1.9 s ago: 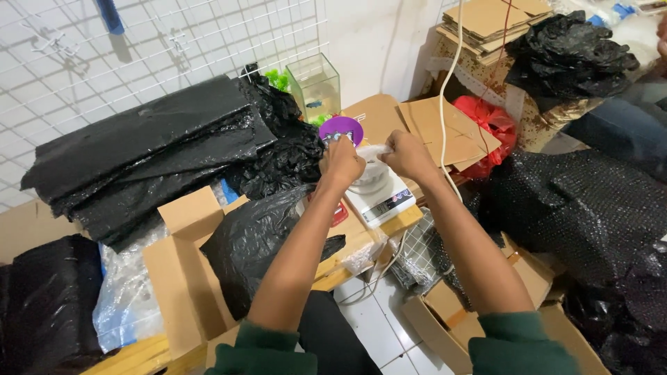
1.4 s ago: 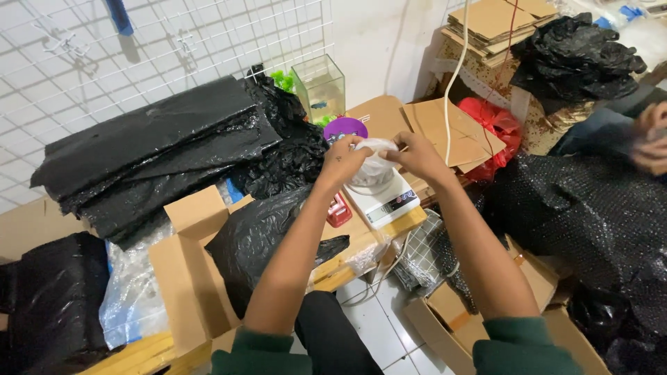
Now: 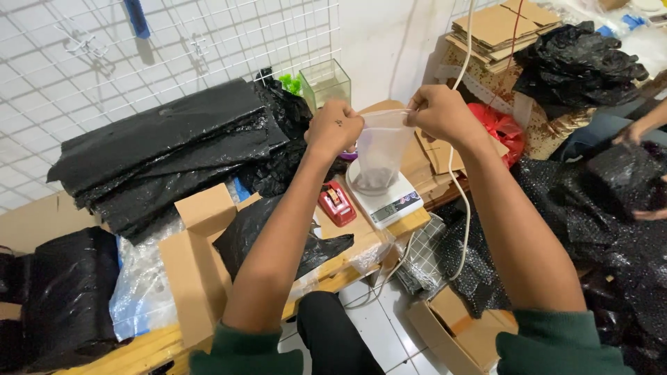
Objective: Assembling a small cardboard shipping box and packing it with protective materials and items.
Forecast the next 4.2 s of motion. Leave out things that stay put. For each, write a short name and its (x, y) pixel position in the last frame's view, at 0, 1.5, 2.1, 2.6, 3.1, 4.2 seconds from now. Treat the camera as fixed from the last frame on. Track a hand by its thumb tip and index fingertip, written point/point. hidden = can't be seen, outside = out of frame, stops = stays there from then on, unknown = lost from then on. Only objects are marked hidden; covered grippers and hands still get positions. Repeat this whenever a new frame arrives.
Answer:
clear zip bag of small white pieces: (379, 153) (383, 153) (383, 153) (381, 154) (385, 149) (277, 206)
left hand: (357, 124)/(360, 126) (362, 117)/(359, 124) (367, 113)/(363, 119) (364, 111)/(364, 109) (374, 115)/(367, 144) (288, 228)/(298, 234)
right hand: (409, 119)/(411, 116) (410, 122)/(416, 115) (416, 123)/(417, 110) (399, 155)/(400, 118) (402, 114)/(405, 118) (275, 138)/(292, 159)

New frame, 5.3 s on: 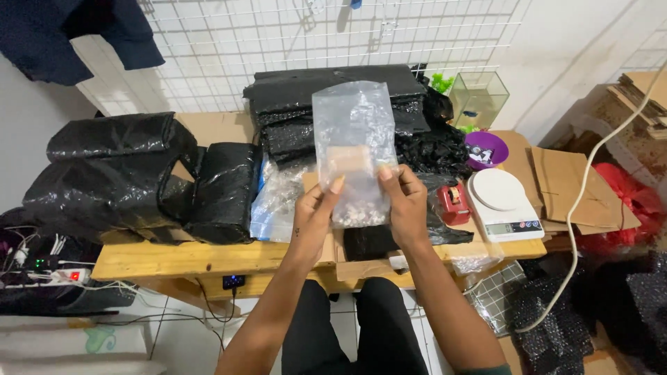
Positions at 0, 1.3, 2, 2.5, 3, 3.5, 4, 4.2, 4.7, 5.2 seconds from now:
clear zip bag of small white pieces: (355, 156) (357, 213) (364, 224) (367, 220) (361, 215) (355, 209) (360, 206) stops
left hand: (339, 182)/(348, 185) (333, 175)/(334, 214) (349, 205)/(349, 206) (355, 214)/(350, 198) (346, 213)/(340, 193) (343, 208)/(342, 188) (355, 236)/(345, 187) (365, 244)/(351, 193) (356, 222)/(354, 194) (357, 217)/(351, 193)
right hand: (383, 169)/(382, 188) (361, 231)/(363, 188) (382, 194)/(380, 193) (377, 217)/(391, 186) (405, 237)/(383, 198) (380, 219)/(376, 226) (389, 203)/(390, 206) (390, 203)/(390, 206) (393, 201)/(393, 207) (396, 204)/(394, 204)

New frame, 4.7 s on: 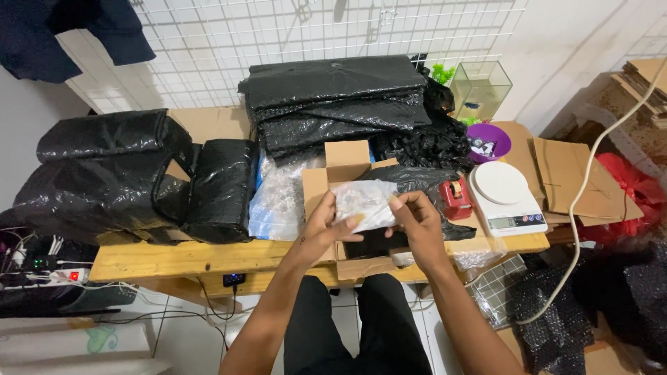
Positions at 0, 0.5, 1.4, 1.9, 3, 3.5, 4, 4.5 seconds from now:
clear zip bag of small white pieces: (365, 205) (365, 207) (365, 209) (382, 219) (490, 219) (480, 226) (451, 227) (444, 224)
left hand: (356, 221)/(354, 192) (357, 216)/(351, 191) (364, 217)/(358, 191) (377, 218)/(378, 194) (461, 200)/(463, 188) (465, 242)/(461, 222) (436, 236)/(425, 238) (430, 237)/(407, 241)
right hand: (394, 199)/(394, 204) (398, 201)/(396, 202) (392, 208)/(397, 180) (399, 223)/(398, 195) (486, 229)/(483, 220) (479, 226)/(470, 218) (446, 229)/(439, 224) (437, 227)/(431, 226)

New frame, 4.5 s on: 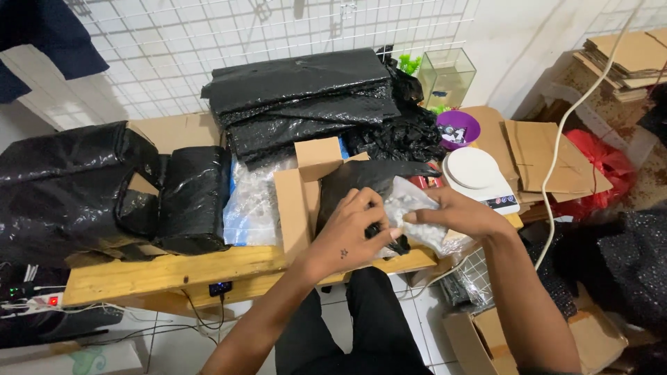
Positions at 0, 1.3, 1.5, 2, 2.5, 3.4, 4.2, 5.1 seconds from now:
black plastic carrier bag: (365, 184) (380, 187) (380, 179) (367, 182) (366, 211) (378, 209) (386, 221) (378, 222)
left hand: (398, 230)/(376, 236) (408, 232)/(418, 232) (408, 238)/(425, 240) (391, 239)/(413, 214) (422, 280)/(450, 275) (441, 274)/(454, 248) (355, 219)/(352, 202) (362, 236)/(343, 196)
right hand: (409, 219)/(404, 218) (401, 229)/(423, 243) (399, 225)/(412, 241) (399, 211)/(411, 222) (399, 211)/(409, 221) (417, 243)/(423, 248) (412, 237)/(415, 240) (406, 228)/(405, 230)

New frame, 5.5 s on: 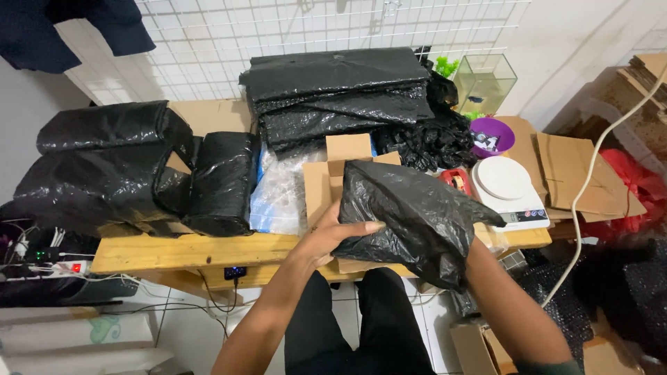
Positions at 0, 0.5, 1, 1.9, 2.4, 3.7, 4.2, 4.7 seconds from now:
black plastic carrier bag: (406, 219) (395, 209) (382, 193) (379, 159) (387, 146) (392, 144) (408, 143) (407, 149)
left hand: (378, 229)/(366, 195) (362, 216)/(354, 190) (339, 209)/(338, 187) (335, 195)/(329, 178) (348, 179)/(338, 159) (307, 148)/(320, 139) (350, 167)/(339, 151) (339, 181)/(363, 165)
right hand: (423, 206)/(419, 208) (410, 198)/(404, 201) (483, 232)/(436, 221) (502, 163)/(511, 154) (363, 205)/(370, 169) (390, 193)/(383, 177) (398, 183)/(392, 173) (390, 180)/(382, 166)

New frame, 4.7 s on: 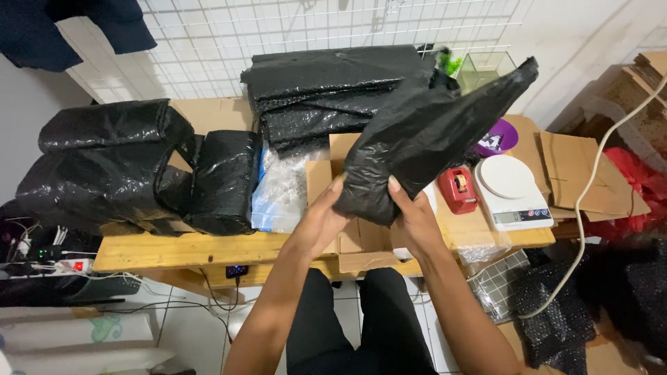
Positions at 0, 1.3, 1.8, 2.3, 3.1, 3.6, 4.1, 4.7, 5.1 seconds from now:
black plastic carrier bag: (409, 146) (357, 171) (358, 175) (373, 162) (366, 188) (369, 202) (373, 223) (375, 181) (367, 180)
left hand: (340, 178)/(364, 162) (335, 140)/(333, 144) (365, 127)/(357, 137) (390, 129)/(382, 109) (333, 135)/(311, 84) (325, 178)/(383, 150) (373, 202)/(383, 195) (369, 214)/(376, 214) (360, 200)/(364, 197)
right hand: (391, 177)/(384, 164) (358, 203)/(352, 189) (356, 209)/(349, 192) (357, 226)/(348, 192) (370, 217)/(364, 182) (373, 222)/(364, 187) (389, 213)/(371, 193) (369, 185)/(367, 169) (358, 185)/(351, 174)

